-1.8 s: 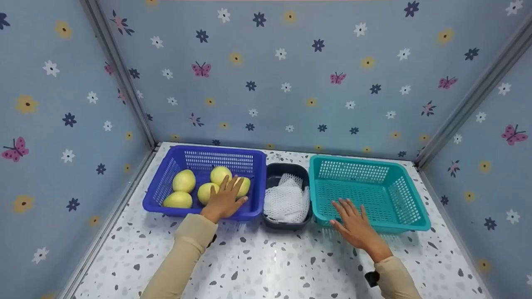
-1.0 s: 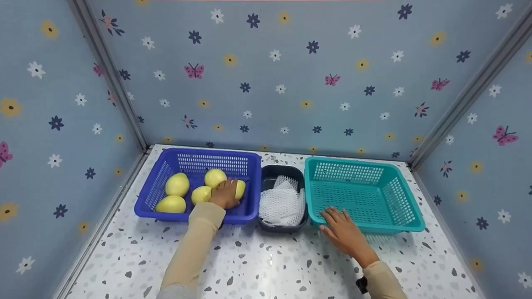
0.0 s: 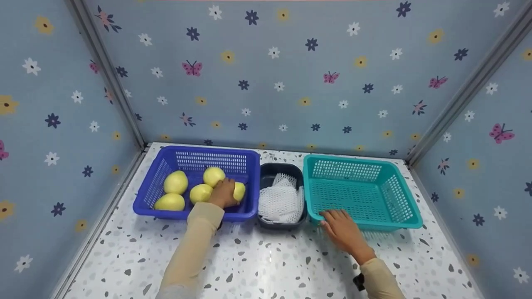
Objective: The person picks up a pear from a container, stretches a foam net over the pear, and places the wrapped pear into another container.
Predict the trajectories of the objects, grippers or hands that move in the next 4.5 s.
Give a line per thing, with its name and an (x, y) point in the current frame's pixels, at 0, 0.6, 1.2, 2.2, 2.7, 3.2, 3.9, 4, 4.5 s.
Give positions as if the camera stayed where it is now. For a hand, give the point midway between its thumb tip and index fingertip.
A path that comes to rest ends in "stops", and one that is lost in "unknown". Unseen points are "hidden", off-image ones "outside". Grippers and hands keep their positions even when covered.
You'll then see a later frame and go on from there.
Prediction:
yellow pear: (237, 192) (240, 177) (273, 194) (289, 210) (284, 228) (282, 242) (277, 249) stops
left hand: (230, 189) (235, 174) (270, 189) (284, 206) (279, 225) (276, 238) (271, 246) stops
right hand: (313, 214) (314, 216) (302, 194) (287, 204) (281, 222) (277, 235) (273, 243) (273, 243) (282, 223)

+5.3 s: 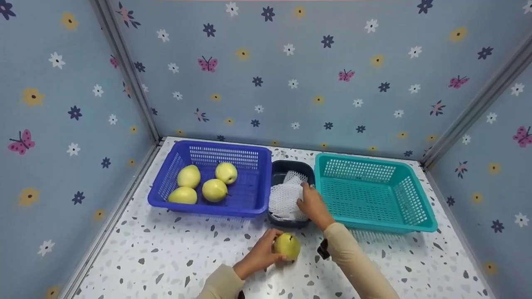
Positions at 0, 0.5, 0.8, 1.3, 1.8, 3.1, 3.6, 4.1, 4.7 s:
white foam net: (286, 199) (285, 199) (288, 196) (295, 193) (297, 202) (296, 216) (298, 228) (299, 239) (294, 235)
left hand: (280, 242) (280, 243) (279, 242) (280, 242) (273, 207) (277, 207) (281, 211) (284, 220) (278, 217)
right hand: (294, 188) (293, 184) (296, 181) (309, 177) (311, 191) (306, 208) (307, 209) unknown

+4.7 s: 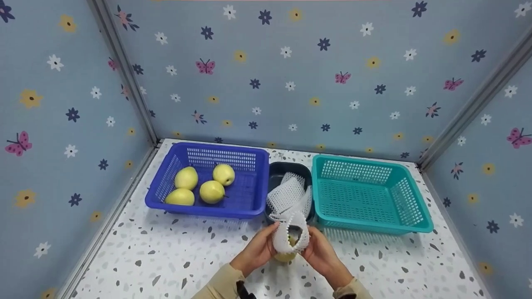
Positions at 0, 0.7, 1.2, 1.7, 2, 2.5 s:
white foam net: (290, 235) (286, 243) (285, 245) (283, 247) stops
left hand: (275, 218) (269, 225) (267, 228) stops
right hand: (295, 221) (292, 226) (291, 231) stops

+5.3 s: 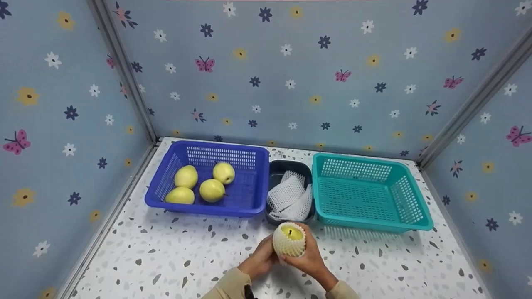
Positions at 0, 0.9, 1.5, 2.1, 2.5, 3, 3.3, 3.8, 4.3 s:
yellow pear: (290, 238) (337, 174) (334, 173) (328, 179) (326, 178) (326, 180) (329, 181) stops
white foam net: (289, 242) (338, 178) (333, 174) (327, 178) (325, 178) (326, 181) (329, 183) (333, 184) (333, 184)
left hand: (279, 227) (248, 197) (248, 203) (251, 205) stops
right hand: (281, 234) (328, 172) (328, 170) (324, 177) (322, 177) (322, 176) (325, 172) (313, 193) (314, 213)

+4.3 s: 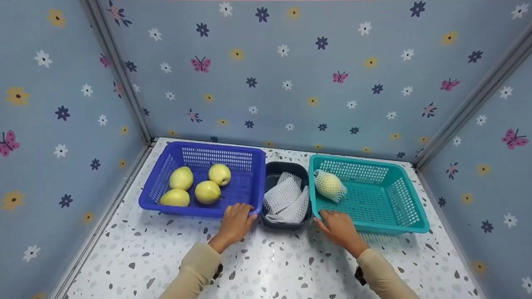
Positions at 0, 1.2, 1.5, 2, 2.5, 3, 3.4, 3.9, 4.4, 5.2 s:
yellow pear: (207, 192) (211, 192) (209, 190) (209, 188) (218, 187) (240, 191) (255, 198) (274, 211) (283, 217) (282, 239)
left hand: (249, 208) (211, 189) (208, 186) (206, 183) (213, 181) (235, 186) (250, 193) (270, 204) (280, 211) (279, 234)
right hand: (311, 215) (312, 214) (312, 214) (312, 214) (311, 213) (311, 213) (309, 206) (280, 209) (279, 213) (277, 235)

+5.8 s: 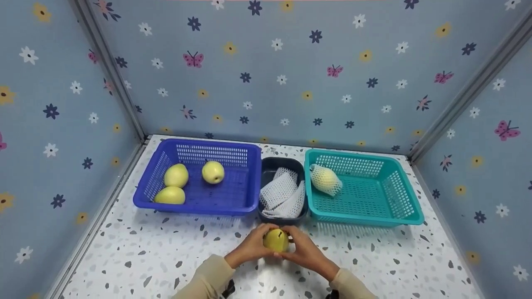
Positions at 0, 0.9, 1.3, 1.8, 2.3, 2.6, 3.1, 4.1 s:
white foam net: (278, 189) (278, 189) (273, 190) (272, 188) (275, 183) (278, 182) (288, 188) (293, 205)
left hand: (274, 237) (271, 237) (271, 238) (272, 238) (272, 238) (271, 238) (272, 238) (262, 203)
right hand: (271, 237) (270, 199) (262, 192) (265, 188) (278, 176) (284, 168) (299, 175) (306, 194)

